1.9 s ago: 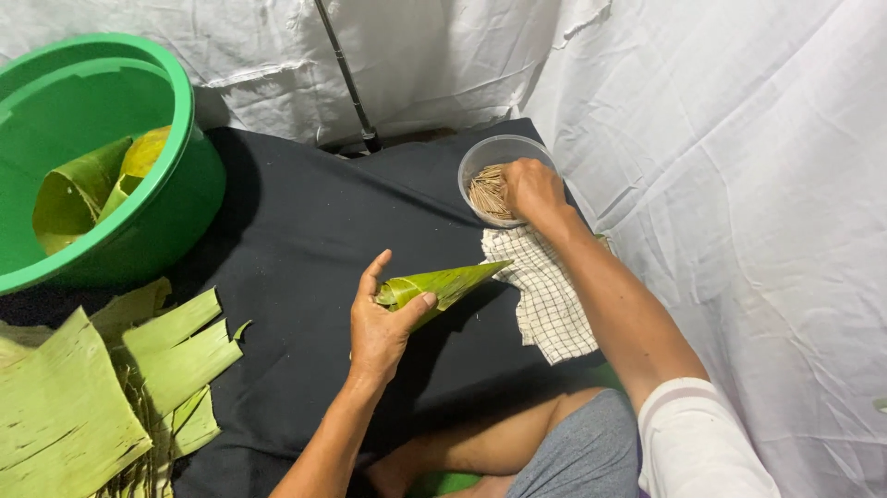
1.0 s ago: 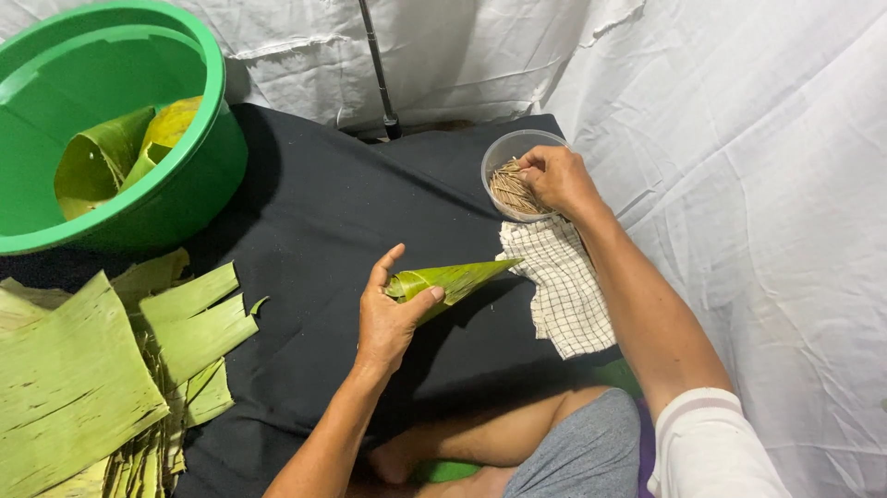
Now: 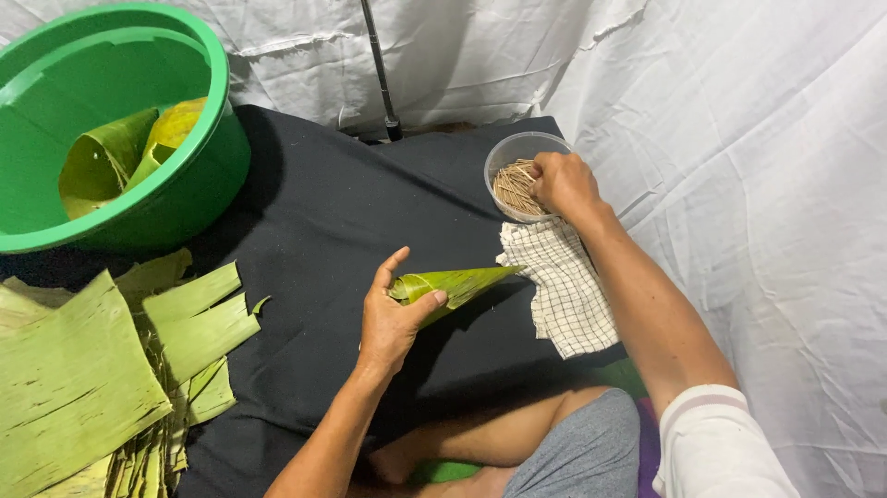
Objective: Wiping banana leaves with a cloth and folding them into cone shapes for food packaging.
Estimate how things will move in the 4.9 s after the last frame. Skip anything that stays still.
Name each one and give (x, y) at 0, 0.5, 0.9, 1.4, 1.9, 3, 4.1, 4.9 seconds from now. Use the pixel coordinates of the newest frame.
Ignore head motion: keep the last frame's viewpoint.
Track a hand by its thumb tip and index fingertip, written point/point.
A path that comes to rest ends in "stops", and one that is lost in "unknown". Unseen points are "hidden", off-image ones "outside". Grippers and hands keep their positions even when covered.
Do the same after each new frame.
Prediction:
rolled banana leaf cone with long flap: (446, 288) (448, 288) (447, 288) (439, 279) (433, 301) (421, 341) (417, 351) (387, 354)
wooden toothpick: hidden hidden (529, 155) (470, 265) (445, 321) (430, 364) (423, 371) hidden
left hand: (445, 299)/(403, 249) (446, 300)/(405, 250) (446, 300)/(405, 251) (436, 292)/(388, 247) (427, 320)/(380, 269) (416, 365)/(370, 314) (400, 364)/(374, 328) (393, 367)/(350, 286)
right hand: (540, 183)/(533, 179) (534, 185)/(529, 179) (537, 180)/(530, 167) (483, 285)/(480, 275) (457, 344)/(448, 326) (445, 374)/(435, 363) (434, 386)/(430, 375) (437, 385)/(426, 351)

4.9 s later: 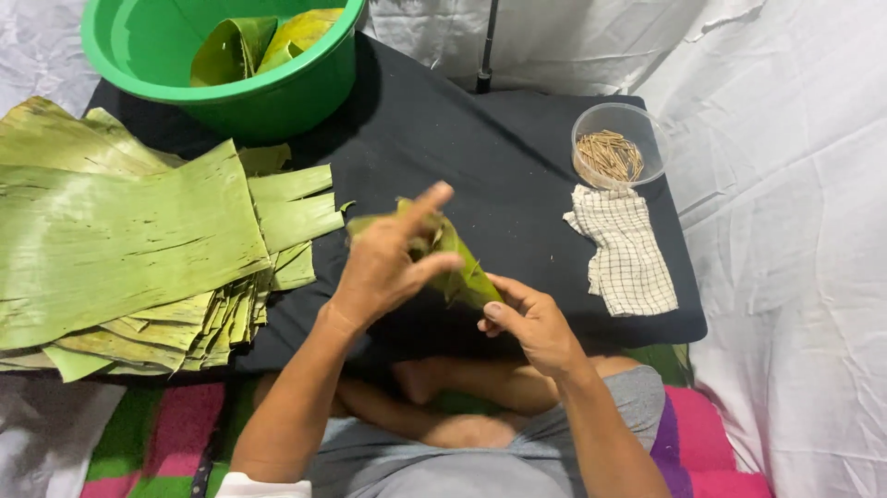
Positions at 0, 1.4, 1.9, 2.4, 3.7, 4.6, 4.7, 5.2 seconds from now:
rolled banana leaf cone with long flap: (455, 263) (446, 248) (449, 247) (448, 245) outside outside outside outside
left hand: (464, 268)/(447, 184) (436, 260)/(429, 244) (442, 269)/(419, 235) (440, 292)/(414, 242) outside (234, 9)/outside (241, 20)/outside (234, 42)/outside
right hand: (488, 306)/(481, 277) (467, 316)/(482, 293) (454, 310)/(470, 277) (446, 293)/(456, 255) outside outside (263, 9)/outside (260, 42)/(259, 9)

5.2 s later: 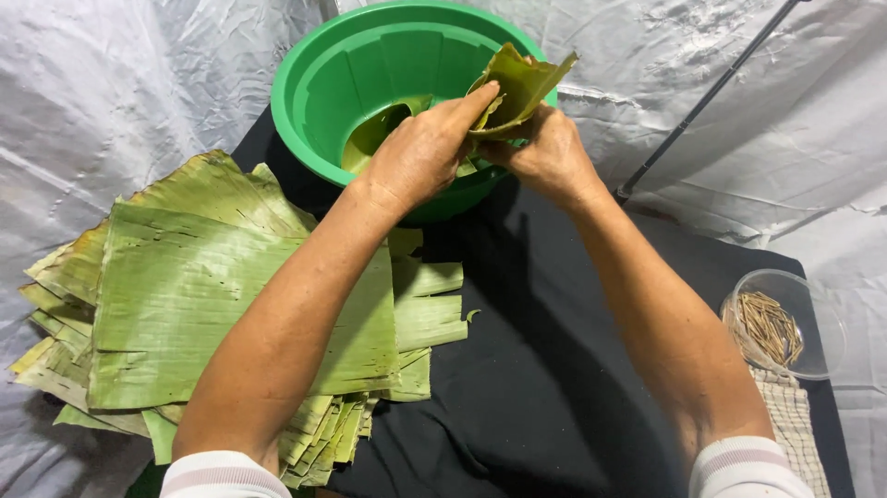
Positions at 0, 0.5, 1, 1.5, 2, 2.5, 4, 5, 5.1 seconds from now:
rolled banana leaf cone with long flap: (513, 100) (503, 128) (496, 138) (490, 128) (490, 115) (455, 74) (434, 50) outside outside
yellowish banana leaf cone: (473, 125) (473, 125) hidden hidden hidden hidden (448, 131) (457, 112) (459, 111)
olive green banana leaf cone: hidden hidden (437, 153) (447, 159) (438, 159) (437, 137) (394, 103) outside outside
left hand: (458, 146)/(488, 84) (439, 161)/(483, 119) (426, 158)/(424, 91) (435, 175)/(443, 120) (433, 145)/(431, 106) (410, 100)/(406, 65) (350, 70)/(361, 58) outside outside
right hand: (486, 153)/(492, 121) (469, 170)/(495, 91) (485, 160)/(498, 119) (491, 140)/(492, 126) (496, 131)/(501, 111) (463, 93)/(465, 71) (490, 107)/(488, 76) (521, 122)/(506, 117) (521, 123)/(508, 118)

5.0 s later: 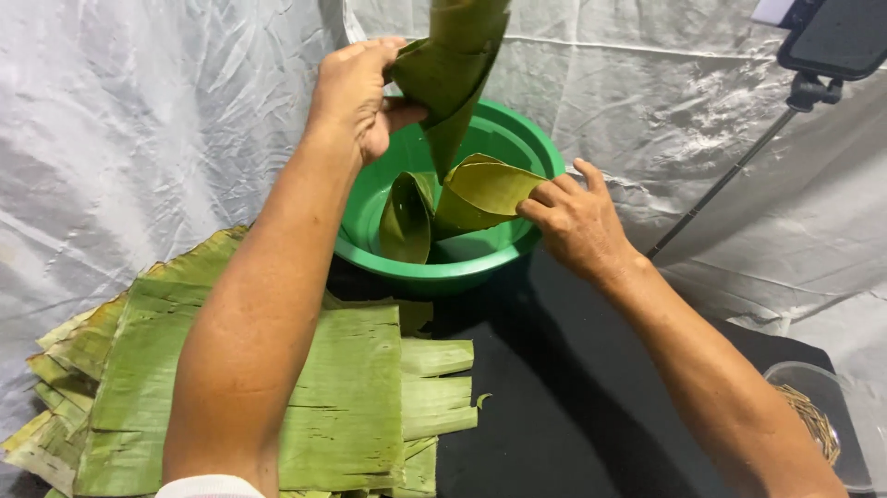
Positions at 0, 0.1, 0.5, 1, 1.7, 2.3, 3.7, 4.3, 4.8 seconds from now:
rolled banana leaf cone with long flap: (460, 35) (468, 30) (499, 43) (553, 152) (521, 176) (574, 119) (518, 151) (498, 212) (498, 212)
green banana leaf cone: (406, 221) (406, 221) (406, 221) (406, 221) (410, 227) (432, 198) (474, 181) (446, 216) (443, 217)
yellowish banana leaf cone: (480, 198) (481, 197) (479, 198) (479, 205) (477, 203) (531, 156) (502, 159) (483, 212) (483, 212)
olive green banana leaf cone: (441, 97) (446, 85) (471, 106) (506, 179) (496, 180) (552, 130) (509, 154) hidden hidden
left hand: (394, 47)/(405, 41) (396, 25)/(410, 24) (430, 45)/(442, 46) (521, 137)/(512, 129) (402, 213)/(426, 175) (376, 178)/(382, 177) (479, 136)/(475, 132) (464, 163)/(442, 158) (436, 219)/(433, 183)
right hand: (540, 210)/(526, 205) (540, 210)/(528, 206) (534, 209)/(521, 204) (529, 207)/(524, 205) (529, 208)/(527, 202) (599, 129)/(589, 138) (531, 168)/(522, 160) (527, 196)/(531, 174) (559, 264)/(558, 255)

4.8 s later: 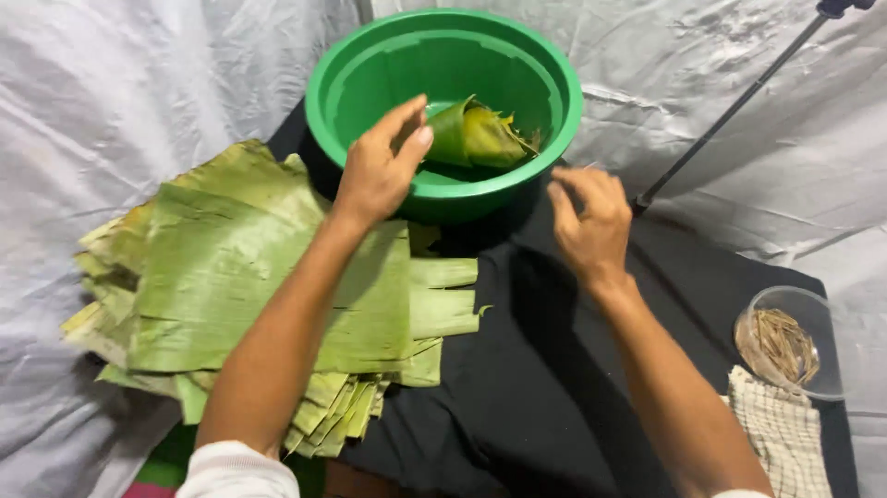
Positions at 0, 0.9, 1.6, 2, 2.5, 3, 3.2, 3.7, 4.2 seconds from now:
flat green banana leaf sheet: (274, 288) (274, 288) (314, 323) (565, 396) (635, 403) (665, 438) (687, 460) (702, 484) (702, 484)
white checkered cloth: (779, 439) (779, 439) (779, 439) (779, 439) (772, 415) (759, 412) (831, 432) (545, 363) (705, 399)
left hand: (428, 135)/(425, 101) (216, 351)/(206, 335) (200, 337)/(163, 313) (461, 388)/(448, 357) (504, 391)/(509, 357) (510, 407)/(526, 373) (518, 415)/(534, 381) (533, 398)/(539, 372) (526, 397)/(531, 368)
right hand: (550, 185)/(549, 174) (457, 350)/(451, 342) (443, 325)/(447, 312) (652, 394)/(655, 384) (776, 444)/(800, 436) (763, 434)/(773, 418) (859, 461)/(881, 451) (537, 383)/(545, 348) (702, 408)/(713, 380)

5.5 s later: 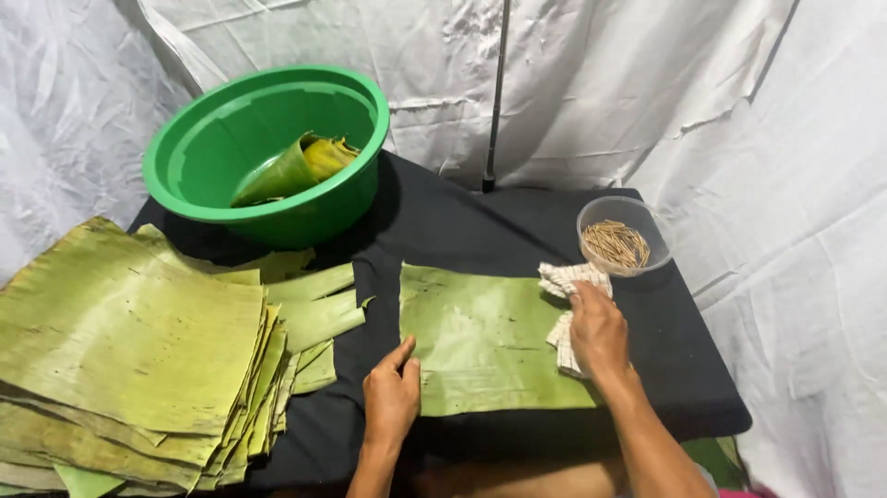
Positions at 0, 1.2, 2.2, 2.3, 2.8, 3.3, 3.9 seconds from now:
flat green banana leaf sheet: (499, 340) (499, 340) (499, 340) (499, 340) (499, 340) (499, 340) (513, 351)
white checkered cloth: (575, 311) (579, 307) (585, 320) (585, 317) (444, 335) (576, 313) (659, 334)
left hand: (414, 365)/(410, 344) (411, 360)/(409, 335) (414, 361)/(411, 335) (413, 360)/(411, 335) (413, 358)/(408, 332) (405, 357)/(402, 333) (392, 387)/(410, 350)
right hand: (577, 302)/(577, 284) (578, 305)/(580, 279) (574, 319)/(573, 300) (589, 309)/(584, 291) (419, 339)/(420, 314) (561, 315)/(557, 292) (649, 349)/(643, 320)

